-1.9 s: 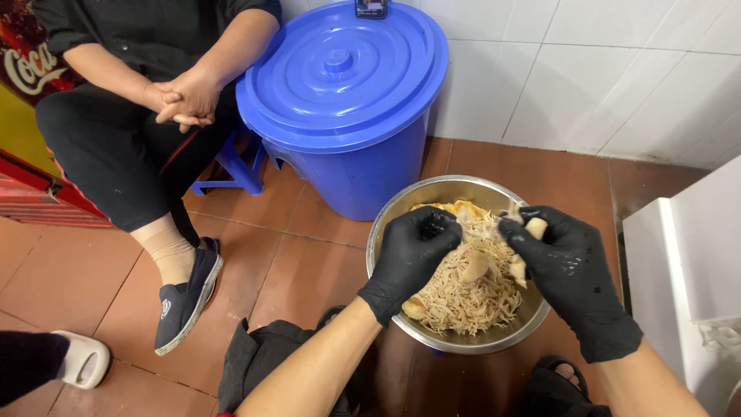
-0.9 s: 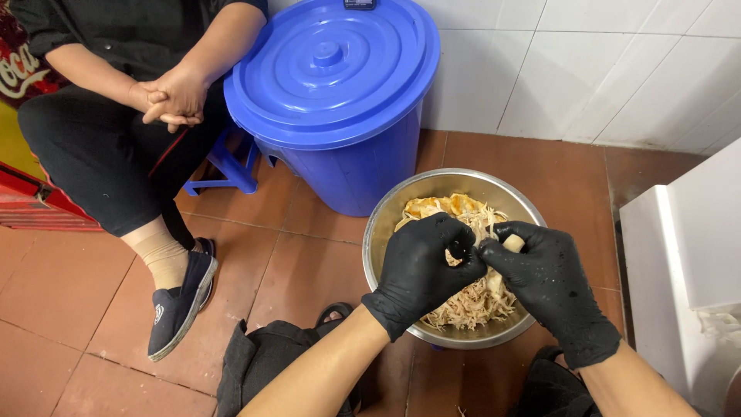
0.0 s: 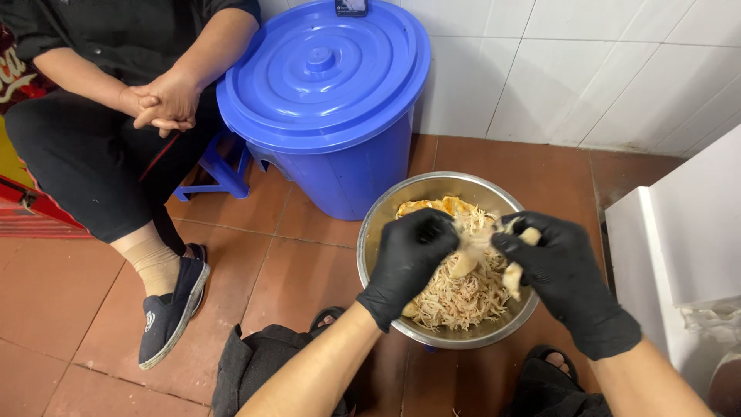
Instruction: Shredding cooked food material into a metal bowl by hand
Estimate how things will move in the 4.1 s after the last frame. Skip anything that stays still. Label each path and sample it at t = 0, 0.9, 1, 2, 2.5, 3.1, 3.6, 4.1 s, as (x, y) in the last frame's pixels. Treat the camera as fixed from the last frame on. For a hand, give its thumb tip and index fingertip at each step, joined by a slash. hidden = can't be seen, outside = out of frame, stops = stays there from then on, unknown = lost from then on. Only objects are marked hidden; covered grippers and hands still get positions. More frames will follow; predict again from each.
pale cooked chicken piece: (518, 253) (538, 246) (528, 246) (504, 260) (264, 277) (129, 288) (446, 252) (457, 262)
left hand: (459, 235)/(454, 232) (439, 225)/(436, 229) (444, 228)/(445, 225) (447, 218)/(448, 221) (275, 273)/(276, 258) (236, 240)/(232, 243) (442, 263)/(434, 241) (450, 258)/(448, 246)
right hand: (487, 239)/(495, 239) (514, 227)/(516, 236) (506, 228)/(503, 223) (470, 246)/(481, 245) (317, 275)/(317, 251) (248, 265)/(249, 252) (461, 254)/(473, 251) (463, 254)/(468, 244)

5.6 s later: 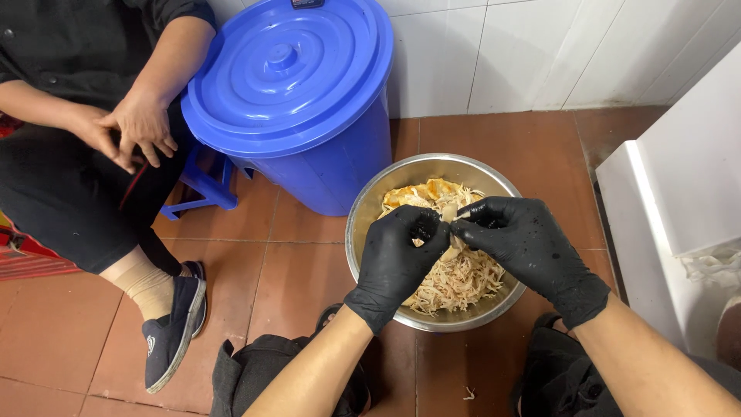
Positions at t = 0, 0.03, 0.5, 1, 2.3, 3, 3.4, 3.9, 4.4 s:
pale cooked chicken piece: (450, 221) (450, 222) (295, 259) hidden (431, 236) (442, 235) (436, 233) (434, 239) (424, 232)
left hand: (446, 227)/(438, 227) (446, 227)/(438, 227) (343, 263)/(329, 255) (146, 309)/(157, 311) (398, 219)/(396, 225) (422, 244)/(409, 251) (427, 244)/(418, 247) (422, 237)/(416, 241) (416, 227)/(406, 234)
right hand: (452, 223)/(456, 222) (452, 224)/(456, 223) (306, 253)/(319, 251) (145, 322)/(147, 309) (448, 235)/(445, 229) (462, 232)/(458, 232) (436, 237)/(436, 240) (442, 232)/(442, 229) (424, 243)/(424, 235)

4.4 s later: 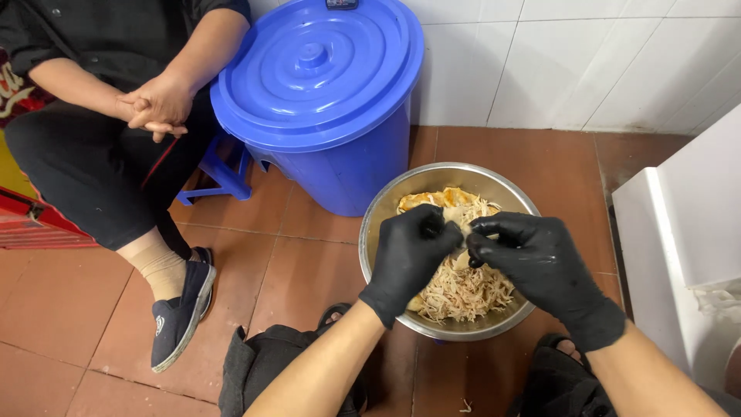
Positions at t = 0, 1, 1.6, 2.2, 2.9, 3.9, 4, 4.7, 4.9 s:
pale cooked chicken piece: (464, 231) (474, 231) (472, 222) (470, 228) (472, 230) (468, 235) (469, 233) (479, 233) (479, 233)
left hand: (456, 225)/(445, 231) (464, 225)/(450, 248) (453, 216)/(450, 224) (461, 229)/(460, 222) (464, 226)/(461, 225) (464, 233)/(457, 237) (467, 236)/(459, 241) (466, 231)/(458, 235) (472, 234)/(463, 236)
right hand: (465, 240)/(465, 233) (490, 233)/(485, 226) (480, 222)/(481, 215) (470, 226)/(475, 223) (475, 222)/(475, 218) (469, 235)/(471, 225) (467, 234)/(471, 227) (466, 231)/(477, 227) (470, 231)/(477, 227)

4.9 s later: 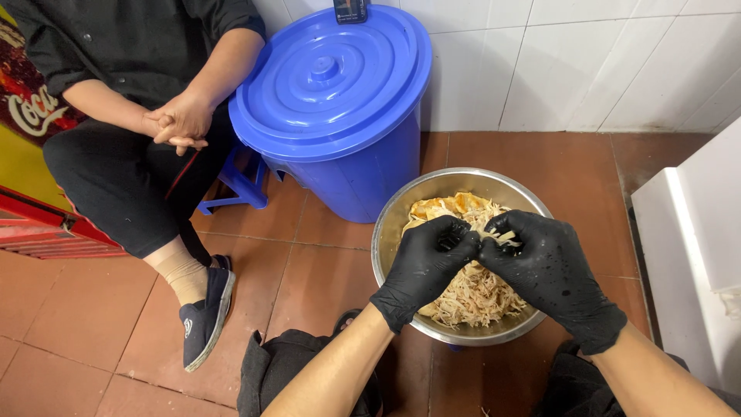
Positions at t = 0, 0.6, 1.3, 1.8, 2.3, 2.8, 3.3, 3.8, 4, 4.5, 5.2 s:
pale cooked chicken piece: (489, 236) (477, 234) (480, 226) (491, 236) (489, 238) (490, 228) (483, 232) (484, 226) (482, 227) (454, 228) (452, 235)
left hand: (481, 237)/(473, 240) (468, 242)/(461, 246) (471, 226)/(471, 225) (483, 247)/(476, 247) (481, 234)/(476, 233) (484, 237)/(477, 234) (475, 228)/(471, 220) (480, 234)/(477, 223) (479, 235)/(477, 227) (463, 230)/(455, 225) (462, 231)/(453, 225)
right hand: (479, 235)/(487, 231) (480, 249)/(476, 244) (486, 231)/(488, 225) (484, 235)/(488, 233) (487, 228)/(489, 229) (484, 223)/(486, 230) (502, 225)/(491, 229) (496, 232)/(485, 230) (496, 233)/(483, 235) (483, 232)/(475, 237) (480, 235)/(475, 234)

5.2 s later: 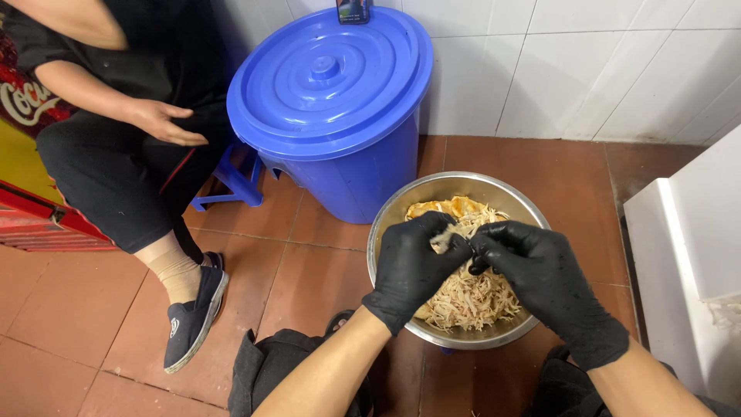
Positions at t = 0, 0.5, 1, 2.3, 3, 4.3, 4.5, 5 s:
pale cooked chicken piece: (449, 237) (466, 228) (463, 232) (440, 222) hidden hidden hidden hidden
beige cooked chicken chunk: (472, 267) (472, 267) (472, 267) (472, 267) (484, 260) (472, 233) (467, 235) (457, 243)
left hand: (459, 235)/(451, 228) (472, 238)/(465, 221) (467, 242)/(460, 226) (447, 234)/(442, 219) (464, 233)/(454, 239) (470, 236)/(450, 248) (468, 232)/(447, 244) (460, 230)/(454, 241)
right hand: (476, 239)/(472, 238) (486, 241)/(482, 232) (483, 252)/(484, 255) (499, 237)/(495, 238) (475, 257)/(492, 260) (475, 227)/(482, 226) (471, 235)/(478, 237) (458, 232)/(470, 239)

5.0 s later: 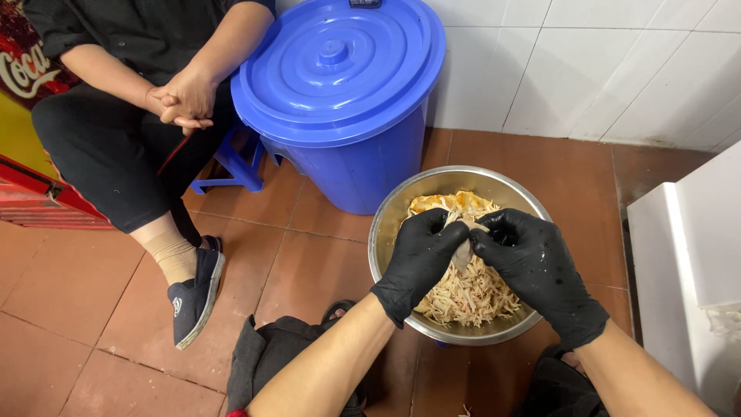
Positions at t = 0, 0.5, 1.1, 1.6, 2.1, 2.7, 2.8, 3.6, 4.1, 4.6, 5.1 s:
beige cooked chicken chunk: (463, 240) (413, 200) (472, 223) (479, 234) (462, 219) (477, 237) (456, 225) (478, 234) (486, 232) (483, 217) (486, 226)
left hand: (465, 226)/(459, 237) (413, 187)/(419, 189) (466, 210)/(468, 223) (477, 232)/(470, 223) (465, 222)/(460, 221) (479, 240)/(475, 241) (463, 224)/(464, 228) (472, 244)/(452, 251) (478, 226)/(477, 244) (482, 233)/(473, 226) (469, 226)/(469, 233)
right hand: (464, 229)/(475, 236) (463, 262)/(466, 255) (483, 237)/(483, 225) (483, 230)/(492, 230) (499, 229)/(503, 226) (486, 236)/(487, 240) (494, 227)/(493, 231) (516, 223)/(514, 221) (483, 241)/(479, 220) (492, 225)/(491, 221) (482, 237)/(487, 244)

